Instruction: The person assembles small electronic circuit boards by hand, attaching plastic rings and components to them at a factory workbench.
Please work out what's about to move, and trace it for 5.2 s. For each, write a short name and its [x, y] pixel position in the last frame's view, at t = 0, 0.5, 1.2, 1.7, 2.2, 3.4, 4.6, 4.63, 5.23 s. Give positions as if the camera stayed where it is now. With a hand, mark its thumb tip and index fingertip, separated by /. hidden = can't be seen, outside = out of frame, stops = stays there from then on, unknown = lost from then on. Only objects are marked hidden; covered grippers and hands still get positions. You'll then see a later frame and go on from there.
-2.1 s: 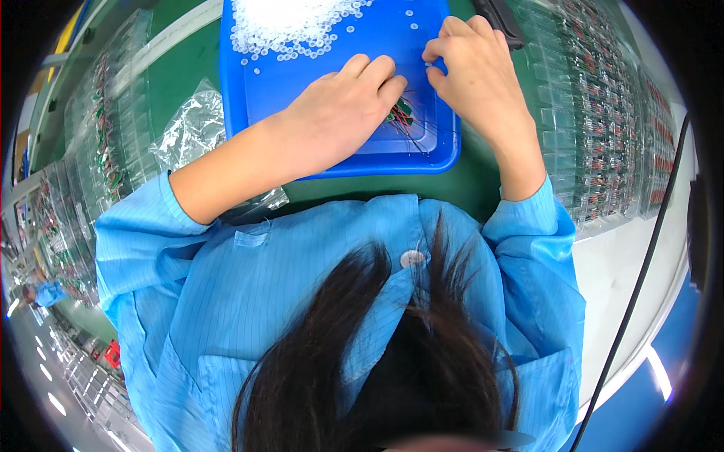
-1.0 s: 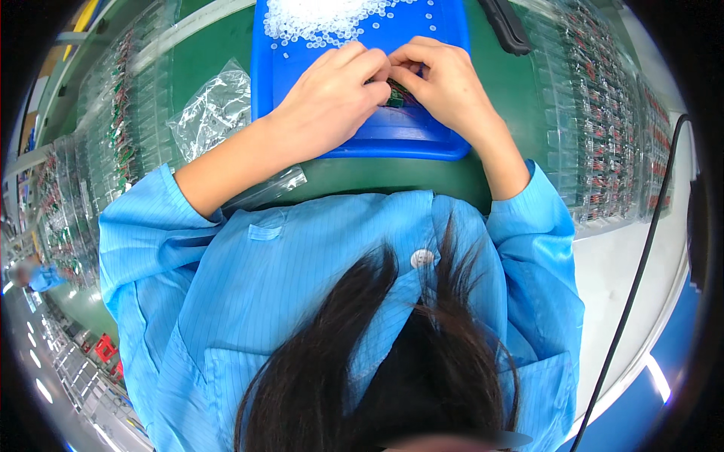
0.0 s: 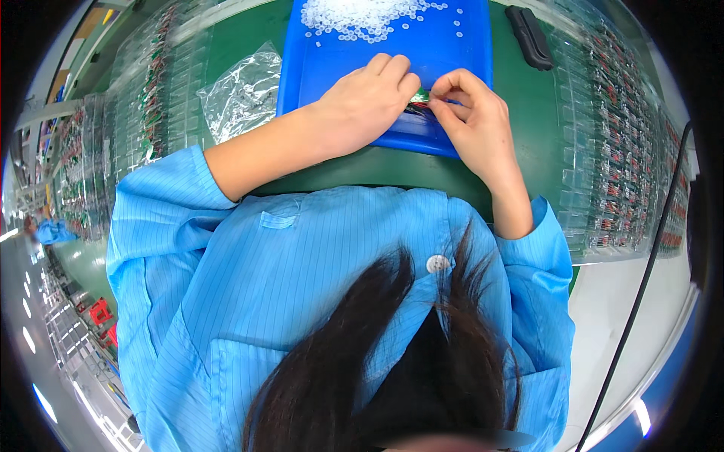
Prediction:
bunch of green circuit boards with wires: [416, 101] [431, 108] [155, 192] [191, 197] [185, 207] hidden hidden hidden hidden
bunch of green circuit boards with wires: hidden hidden hidden hidden hidden [583, 41] outside outside outside
left hand: [388, 102]/[409, 81] [416, 104]/[417, 90] [163, 188]/[168, 169] [184, 191]/[191, 175] [183, 200]/[191, 182] [207, 152]/[215, 134] [461, 15]/outside [459, 7]/outside outside
right hand: [434, 102]/[438, 92] [516, 88]/[519, 81] [525, 62]/[525, 59] [537, 60]/[534, 58] [538, 64]/[536, 62] [592, 43]/[587, 33] [485, 4]/outside [481, 2]/outside outside

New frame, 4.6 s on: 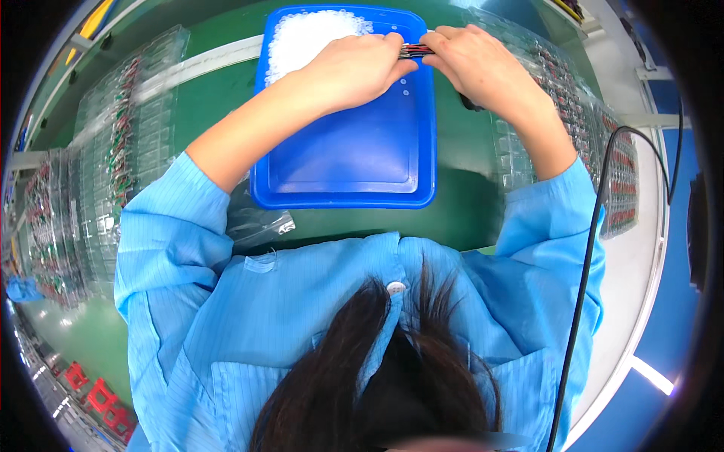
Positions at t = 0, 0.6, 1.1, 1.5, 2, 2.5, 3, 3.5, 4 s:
bunch of green circuit boards with wires: [415, 51] [397, 34] [361, 39] [403, 53] [406, 43] [381, 48] stops
left hand: [408, 68]/[391, 53] [397, 50]/[372, 48] [389, 40]/[399, 62] [397, 40]/[413, 49] [384, 44]/[386, 35] [408, 100]/[405, 97] [404, 104]/[406, 101] [374, 102]/[377, 94] [368, 57]/[375, 61]
right hand: [428, 62]/[424, 43] [407, 45]/[414, 44] [447, 33]/[425, 31] [415, 39]/[401, 36] [458, 44]/[459, 36] [438, 56]/[438, 52] [394, 55]/[396, 48] [396, 68]/[398, 57] [395, 55]/[393, 39]

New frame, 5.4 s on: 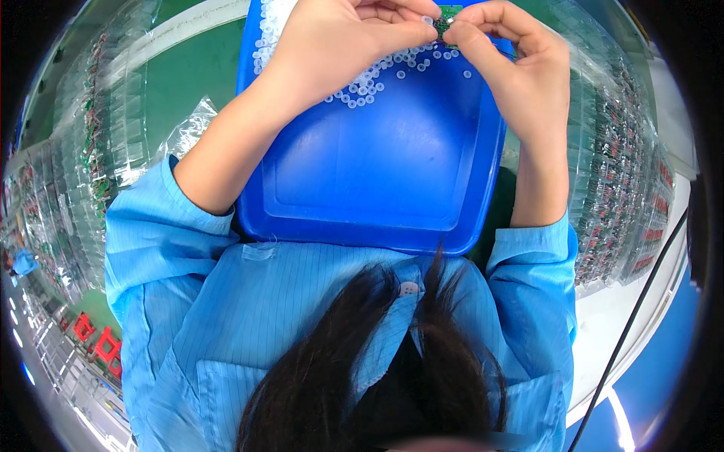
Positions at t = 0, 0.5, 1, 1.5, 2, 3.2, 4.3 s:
small green circuit board with wires: [443, 26] [442, 28] [451, 31] [462, 40] [452, 31] [434, 147] [434, 147]
small translucent plastic ring: [428, 20] [436, 19] [435, 18] [448, 28] [445, 23] [409, 142] [409, 142]
left hand: [420, 38]/[425, 19] [424, 29]/[435, 16] [410, 18]/[427, 18] [428, 33]/[434, 21] [426, 35]/[437, 24] [409, 83]/[409, 78] [418, 34]/[430, 34]
right hand: [458, 27]/[459, 33] [446, 28]/[449, 30] [453, 29]/[457, 24] [455, 43]/[462, 42] [454, 31]/[463, 19] [454, 22]/[458, 14] [456, 28]/[452, 16]

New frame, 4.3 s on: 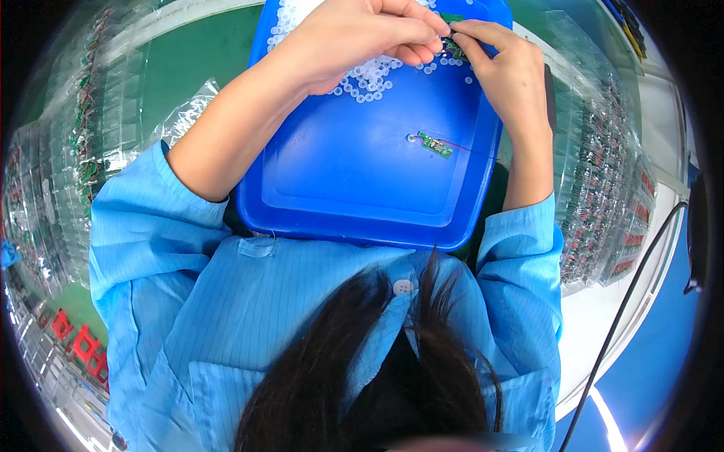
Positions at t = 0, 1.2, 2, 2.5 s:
left hand: [429, 37]/[439, 38] [465, 40]/[466, 32] [429, 31]/[439, 26] [434, 34]/[442, 20]
right hand: [461, 35]/[458, 23] [454, 41]/[452, 41] [448, 39]/[458, 37] [466, 30]/[472, 24]

